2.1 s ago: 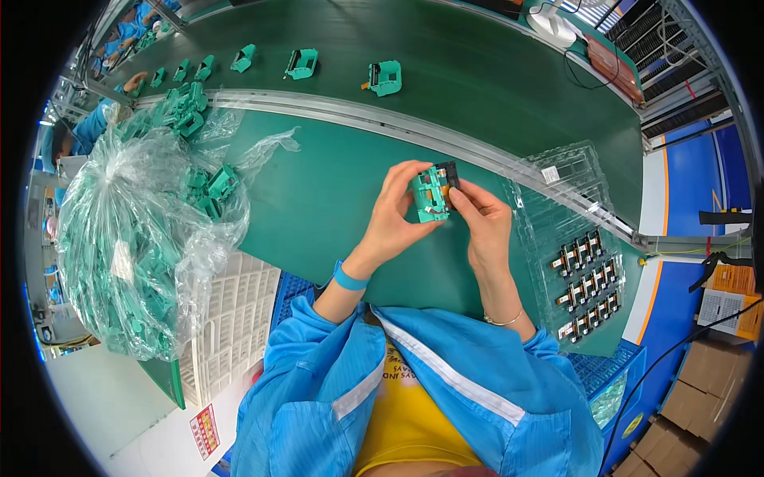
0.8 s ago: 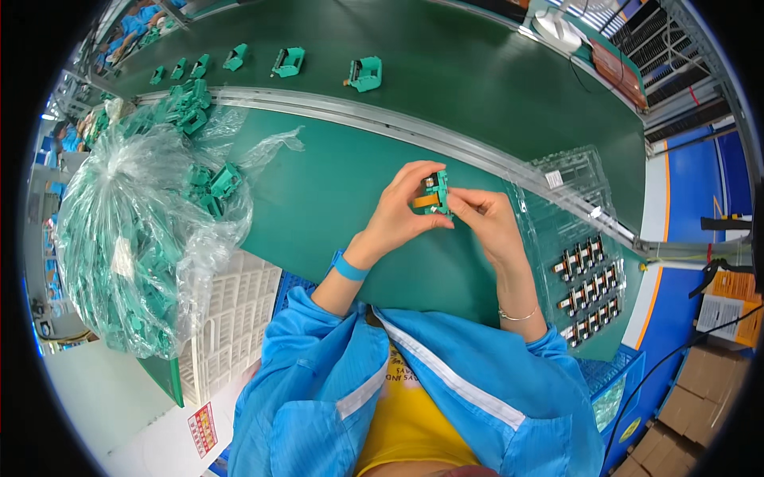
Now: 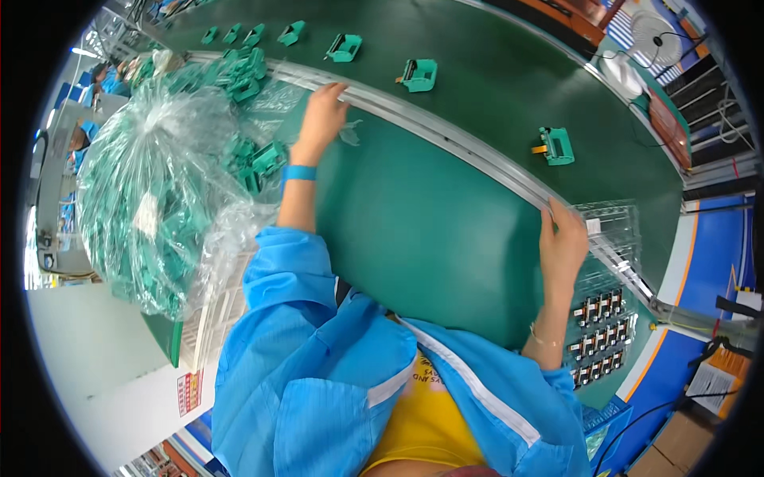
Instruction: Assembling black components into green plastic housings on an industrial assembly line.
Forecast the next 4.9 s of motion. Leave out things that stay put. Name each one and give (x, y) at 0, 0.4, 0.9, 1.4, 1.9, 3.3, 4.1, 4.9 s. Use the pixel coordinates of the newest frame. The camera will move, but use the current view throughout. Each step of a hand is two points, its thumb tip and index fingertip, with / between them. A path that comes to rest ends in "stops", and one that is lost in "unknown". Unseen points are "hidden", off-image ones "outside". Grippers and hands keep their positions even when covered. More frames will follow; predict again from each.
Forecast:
green plastic housing: hidden hidden hidden (494, 193) (499, 210) (506, 220) (536, 149) (536, 116)
black component with orange ribbon: hidden hidden (634, 275) (604, 258) (543, 210) (521, 211) (528, 152) (524, 112)
left hand: (344, 105)/(343, 86) (288, 146)/(287, 128) (327, 98)/(328, 80) (478, 220)/(474, 158) (491, 241)/(491, 178) (500, 244)/(502, 190) (356, 157)/(359, 139) (291, 121)/(298, 102)
right hand: (548, 209)/(551, 199) (598, 259)/(601, 253) (625, 279)/(634, 270) (586, 262)/(593, 248) (528, 218)/(532, 203) (512, 223)/(513, 210) (539, 152)/(546, 145) (563, 237)/(566, 229)

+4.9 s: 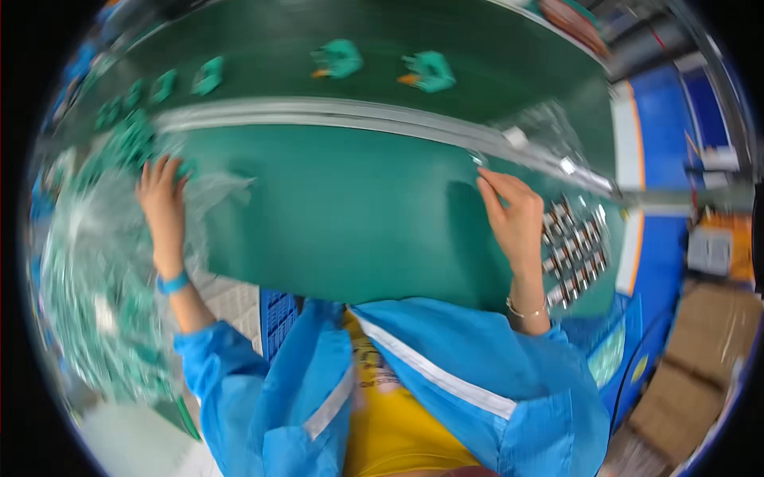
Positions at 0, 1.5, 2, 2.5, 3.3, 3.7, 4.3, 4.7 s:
green plastic housing: (179, 171) (372, 195) (383, 195) (388, 197) (398, 206) (401, 204) (460, 103) (463, 109)
black component with orange ribbon: hidden (409, 178) (400, 180) (396, 189) (401, 193) (381, 209) (434, 121) (382, 121)
clear plastic bag of green housings: (113, 280) (113, 280) (113, 280) (113, 280) (113, 280) (113, 280) (113, 280) (114, 314)
left hand: (183, 178)/(182, 158) (390, 224)/(357, 163) (404, 223)/(370, 167) (406, 227)/(371, 168) (405, 232)/(387, 178) (407, 233)/(389, 178) (171, 211)/(141, 185) (85, 255)/(82, 256)
right hand: (487, 186)/(488, 177) (410, 201)/(410, 169) (410, 202)/(412, 177) (411, 210)/(409, 196) (412, 210)/(409, 197) (404, 219)/(399, 205) (440, 126)/(443, 105) (328, 149)/(323, 132)

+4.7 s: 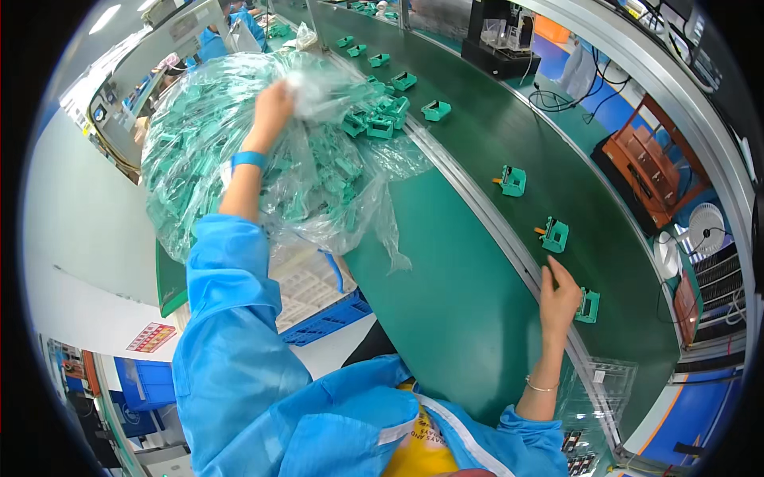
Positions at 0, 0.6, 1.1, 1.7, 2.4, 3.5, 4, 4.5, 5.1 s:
black component with orange ribbon: (568, 260) (538, 204) stops
green plastic housing: hidden hidden hidden hidden hidden hidden (462, 242) (518, 281) (521, 309)
black component with orange ribbon: hidden hidden hidden hidden hidden hidden (591, 406) (602, 383) (537, 295)
clear plastic bag of green housings: (257, 155) (261, 160) (266, 157) (262, 154) (257, 157) (274, 147) stops
bunch of green plastic housings: (380, 113) (380, 113) (378, 136) (387, 160) (388, 173) (441, 186) stops
left hand: (291, 92)/(286, 88) (188, 112)/(186, 103) (200, 118)/(200, 111) (206, 106)/(209, 96) (230, 94)/(233, 86) (394, 258)/(414, 229) (456, 264)/(472, 220) (515, 312)/(521, 257) (519, 321)/(528, 278)
right hand: (548, 272)/(552, 260) (375, 84)/(375, 75) (352, 98)/(357, 92) (397, 140)/(401, 141) (384, 153)/(391, 149) (541, 358)/(546, 348) (589, 410)/(598, 406) (592, 384)/(602, 373) (534, 307)/(541, 292)

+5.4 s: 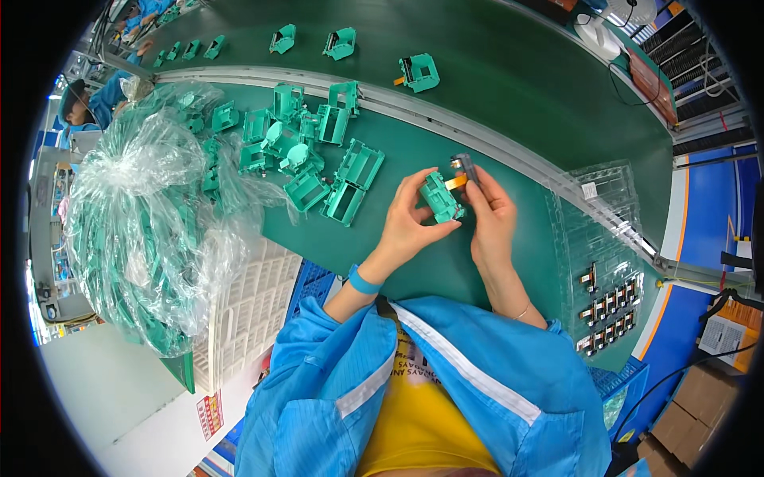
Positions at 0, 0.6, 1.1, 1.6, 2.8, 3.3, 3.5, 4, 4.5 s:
green plastic housing: (441, 198) (440, 195) (453, 206) (451, 207) (448, 207) (454, 212) (454, 206) (482, 114) (487, 73)
black component with orange ribbon: (468, 171) (455, 179) (465, 190) (466, 190) (466, 194) (445, 210) (446, 203) (474, 113) (474, 74)
green plastic housing: (359, 163) (359, 163) (359, 163) (359, 163) (359, 163) (359, 163) (359, 163) (359, 163) (351, 143)
left hand: (453, 225)/(433, 167) (456, 220)/(437, 166) (454, 227)/(460, 174) (450, 227)/(453, 178) (452, 230)/(449, 176) (452, 233)/(460, 180) (454, 228)/(457, 173) (412, 195)/(396, 141) (370, 142)/(367, 124)
right hand: (471, 185)/(470, 166) (465, 194)/(460, 178) (469, 206)/(460, 197) (475, 198)/(468, 182) (476, 208)/(474, 196) (465, 212)/(454, 205) (464, 209)/(449, 201) (490, 115)/(487, 118) (544, 135)/(544, 122)

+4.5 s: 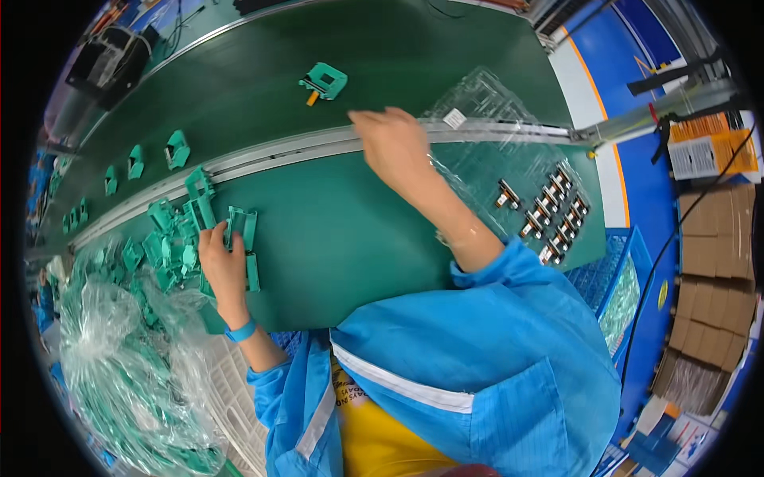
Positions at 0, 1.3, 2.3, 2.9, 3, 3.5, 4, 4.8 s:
green plastic housing: (241, 227) (302, 265) (300, 262) (308, 273) (309, 278) (305, 260) (411, 76) (262, 174)
black component with orange ribbon: (507, 194) (312, 241) (288, 258) (298, 266) (291, 289) (292, 266) (394, 75) (248, 186)
green plastic housing: (252, 272) (252, 272) (252, 272) (252, 272) (252, 272) (252, 272) (252, 272) (300, 250)
left hand: (233, 236)/(222, 222) (332, 286)/(278, 245) (329, 265)/(289, 233) (346, 268)/(310, 235) (347, 270)/(310, 239) (344, 257)/(305, 218) (261, 294)/(237, 251) (305, 277)/(273, 243)
right hand: (366, 128)/(359, 115) (332, 235)/(325, 212) (319, 252)/(314, 239) (334, 251)/(329, 242) (332, 254)/(326, 246) (327, 247)/(321, 239) (388, 97)/(384, 91) (573, 186)/(570, 177)

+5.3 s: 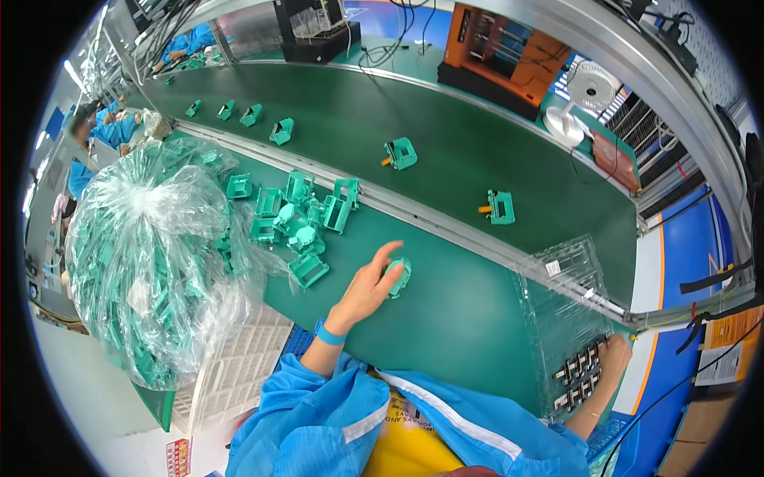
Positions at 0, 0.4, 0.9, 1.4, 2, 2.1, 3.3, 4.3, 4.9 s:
green plastic housing: (398, 277) (390, 269) (379, 270) (383, 234) (408, 279) (410, 279) (419, 272) (434, 282) (431, 285)
black component with orange ribbon: (603, 347) (604, 345) (545, 308) (473, 289) (488, 296) (485, 296) (438, 261) (447, 266) (438, 268)
left hand: (402, 275)/(397, 251) (384, 250)/(384, 245) (396, 262)/(400, 258) (388, 238)/(388, 210) (391, 271)/(405, 254) (396, 280)/(407, 256) (436, 290)/(420, 244) (445, 300)/(433, 257) (441, 300)/(431, 260)
right hand: (607, 348)/(610, 346) (606, 347)/(610, 341) (551, 321)/(552, 313) (465, 302)/(471, 288) (496, 310)/(494, 294) (494, 309)/(492, 292) (444, 274)/(444, 260) (455, 268)/(452, 257) (445, 275)/(443, 264)

